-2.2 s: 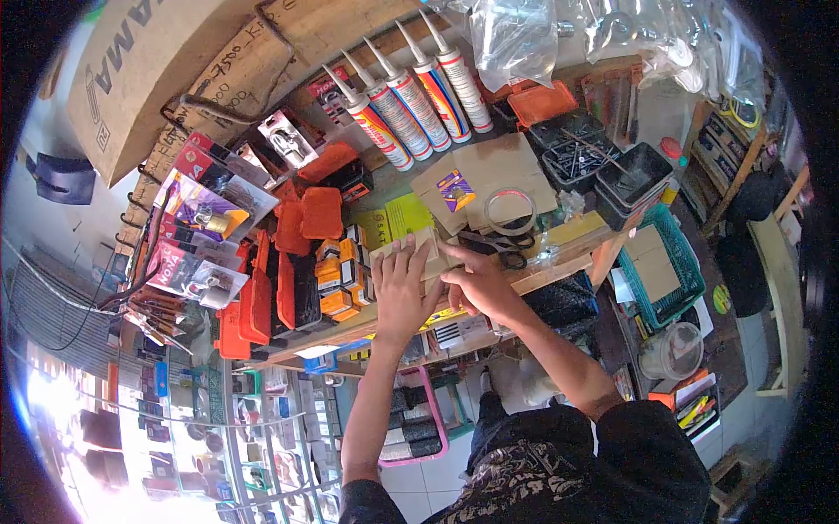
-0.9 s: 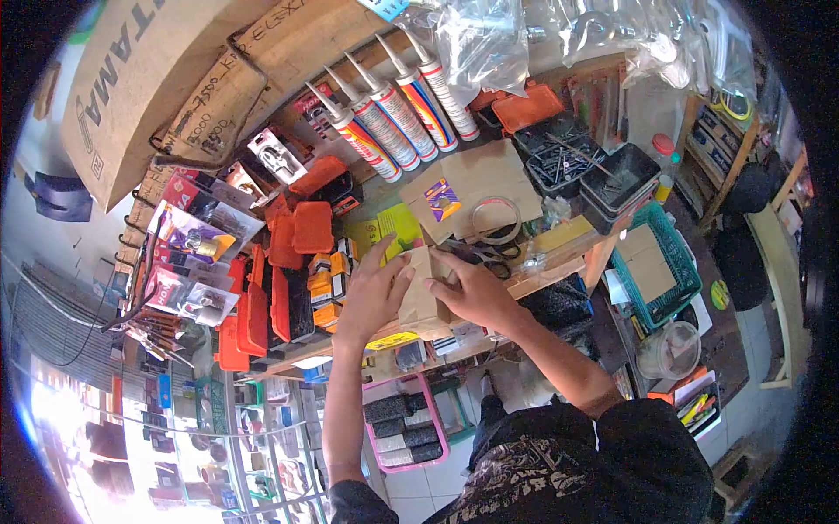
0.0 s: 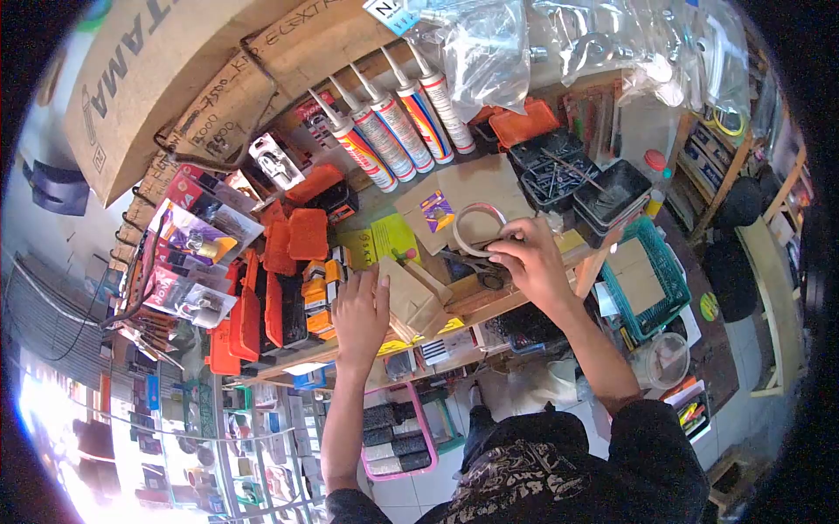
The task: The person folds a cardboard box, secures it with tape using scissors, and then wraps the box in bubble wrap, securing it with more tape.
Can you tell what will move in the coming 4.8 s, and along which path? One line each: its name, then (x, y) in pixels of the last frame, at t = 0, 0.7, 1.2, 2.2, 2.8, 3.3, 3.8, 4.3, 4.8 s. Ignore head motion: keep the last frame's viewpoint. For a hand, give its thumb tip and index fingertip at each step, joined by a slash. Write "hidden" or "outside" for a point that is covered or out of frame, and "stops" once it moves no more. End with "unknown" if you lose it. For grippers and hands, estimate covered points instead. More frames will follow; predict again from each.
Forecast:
roll of clear tape: (480, 229) (462, 317) (439, 368) (479, 367) (503, 389) (514, 456) (513, 473) (520, 469) (511, 455)
left hand: (384, 281)/(374, 271) (395, 286)/(373, 264) (426, 387)/(411, 341) (452, 366)/(449, 348) (476, 379)/(472, 374) (505, 445)/(502, 436) (494, 455)/(496, 449) (509, 447)/(502, 443) (502, 428)/(497, 426)
right hand: (498, 259)/(494, 249) (484, 337)/(474, 339) (484, 379)/(469, 382) (490, 410)/(493, 391) (502, 422)/(511, 403) (512, 475)/(518, 461) (514, 432)/(513, 422) (486, 272)/(488, 259) (495, 279)/(484, 261)

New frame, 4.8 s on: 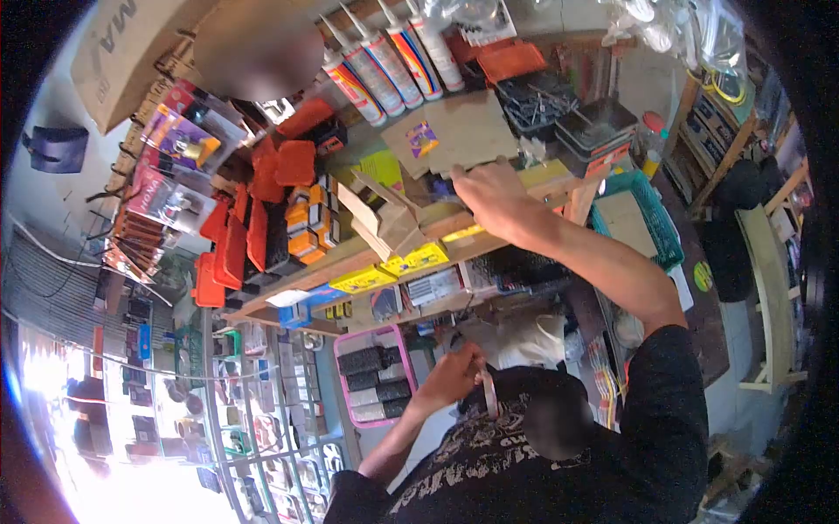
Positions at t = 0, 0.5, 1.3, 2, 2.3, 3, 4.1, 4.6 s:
roll of clear tape: (489, 392) (493, 394) (510, 393) (516, 391) (518, 392) (510, 385) (432, 276) (453, 171)
black-handled scissors: (452, 181) (547, 314) (537, 383) (538, 381) (538, 385) (560, 362) (480, 141) (480, 141)
left hand: (481, 362)/(476, 359) (483, 362)/(480, 364) (503, 367)/(507, 357) (511, 367)/(513, 359) (516, 369)/(516, 361) (508, 350)/(506, 347) (473, 326)/(374, 239) (383, 265)/(373, 227)
right hand: (474, 197)/(462, 178) (559, 350)/(545, 305) (554, 413)/(553, 373) (555, 416)/(549, 367) (551, 415)/(545, 369) (583, 395)/(576, 349) (445, 231)/(444, 211) (451, 200)/(448, 180)

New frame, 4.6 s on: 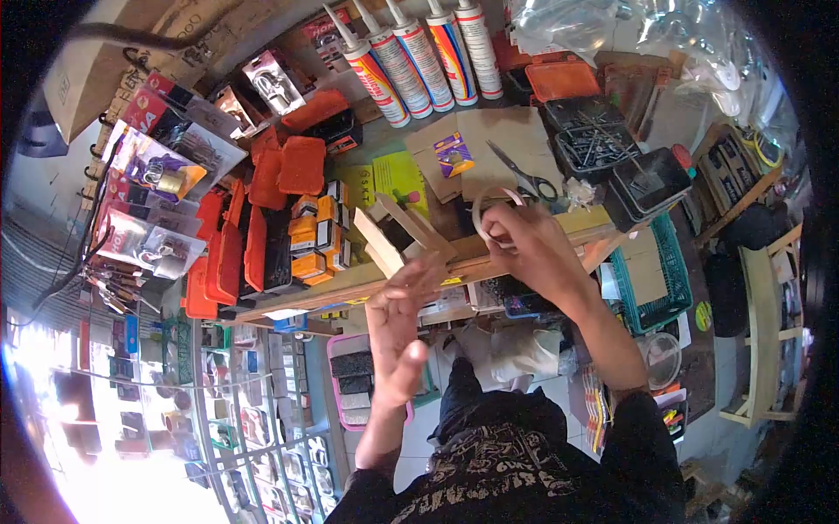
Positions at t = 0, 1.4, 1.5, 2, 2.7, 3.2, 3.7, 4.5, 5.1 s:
small brown cardboard box: (401, 240) (398, 242) (396, 240) (392, 237) (385, 242) (382, 242) (391, 248) (402, 252) (402, 251)
left hand: (422, 347)/(405, 284) (368, 206)/(357, 186) (371, 210)/(365, 192) (373, 211)/(361, 206) (361, 205)/(354, 209) (365, 208)/(358, 213) (379, 234)/(367, 227) (400, 251)/(365, 220) (407, 262)/(364, 217)
right hand: (490, 248)/(493, 227) (389, 272)/(424, 210) (388, 270)/(421, 211) (391, 263)/(417, 212) (391, 249)/(407, 210) (393, 241)/(390, 214) (404, 244)/(400, 216) (443, 307)/(434, 277) (443, 312)/(430, 279)

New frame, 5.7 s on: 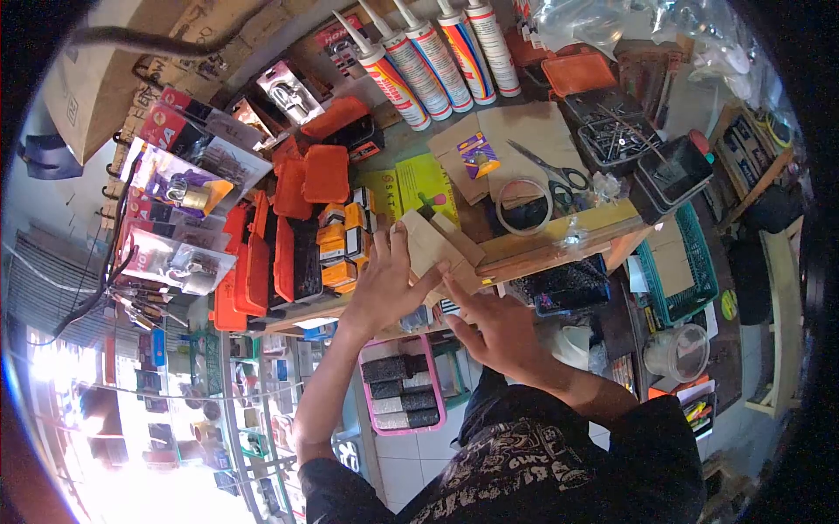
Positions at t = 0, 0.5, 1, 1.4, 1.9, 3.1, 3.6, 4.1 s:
small brown cardboard box: (435, 255) (435, 256) (430, 244) (420, 229) stops
roll of clear tape: (523, 206) (523, 206) (523, 206) (523, 206) (523, 206) (498, 320) (519, 358) (535, 442)
left hand: (442, 268)/(397, 225) (444, 268)/(396, 228) (446, 300)/(388, 257) (400, 289)/(394, 269) (430, 270)/(407, 230) (470, 360)/(452, 329) (484, 357)/(485, 353) (520, 428)/(518, 420)
right hand: (452, 321)/(450, 271) (447, 337)/(459, 289) (477, 271)/(463, 265) (464, 258)/(473, 208) (478, 245)/(493, 189) (520, 358)/(516, 354) (530, 391)/(535, 380) (551, 457)/(546, 447)

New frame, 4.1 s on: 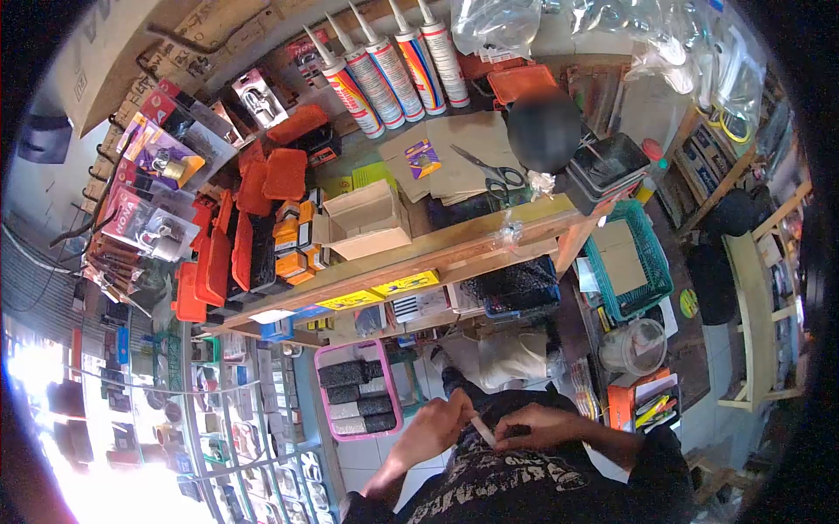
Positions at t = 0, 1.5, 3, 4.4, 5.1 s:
roll of clear tape: (482, 430) (508, 438) (522, 441) (507, 422) (504, 425)
black-handled scissors: (493, 173) (563, 394) (542, 424) (517, 407) (509, 403)
left hand: (466, 416)/(463, 408) (507, 409)/(492, 408) (528, 413)/(511, 404) (496, 408)/(474, 394) (480, 403)/(475, 395)
right hand: (500, 445)/(495, 436) (582, 423)/(575, 376) (568, 449)/(557, 414) (508, 438)/(511, 415) (504, 429)/(511, 408)

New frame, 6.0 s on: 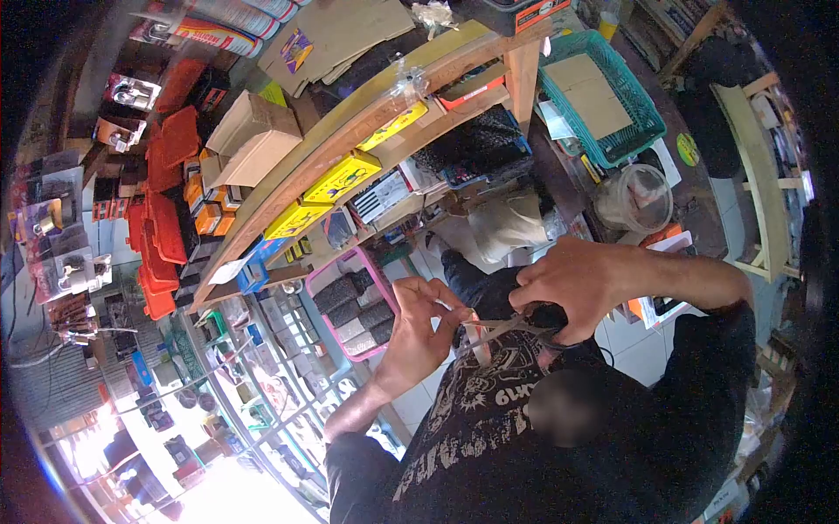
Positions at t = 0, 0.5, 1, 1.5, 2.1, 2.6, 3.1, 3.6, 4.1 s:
roll of clear tape: (478, 343) (485, 345) (483, 349) (477, 352) (476, 357) (471, 333) (458, 312) (304, 181) (326, 80)
black-handled scissors: (514, 325) (507, 327) (505, 331) (497, 334) (495, 342) (519, 219) (359, 41) hidden hidden
left hand: (455, 310)/(434, 296) (473, 319)/(465, 324) (464, 313)/(441, 295) (462, 312)/(434, 296) (467, 310)/(434, 297) (447, 292)/(418, 288) (483, 333)/(430, 288) (363, 195)/(242, 178) (364, 79)/(284, 47)
right hand: (552, 360)/(536, 308) (539, 361)/(518, 316) (536, 371)/(515, 322) (532, 375)/(508, 319) (528, 385)/(506, 326) (546, 263)/(548, 191) (355, 64)/(378, 27) (319, 15)/(339, 0) (294, 44)/(305, 23)

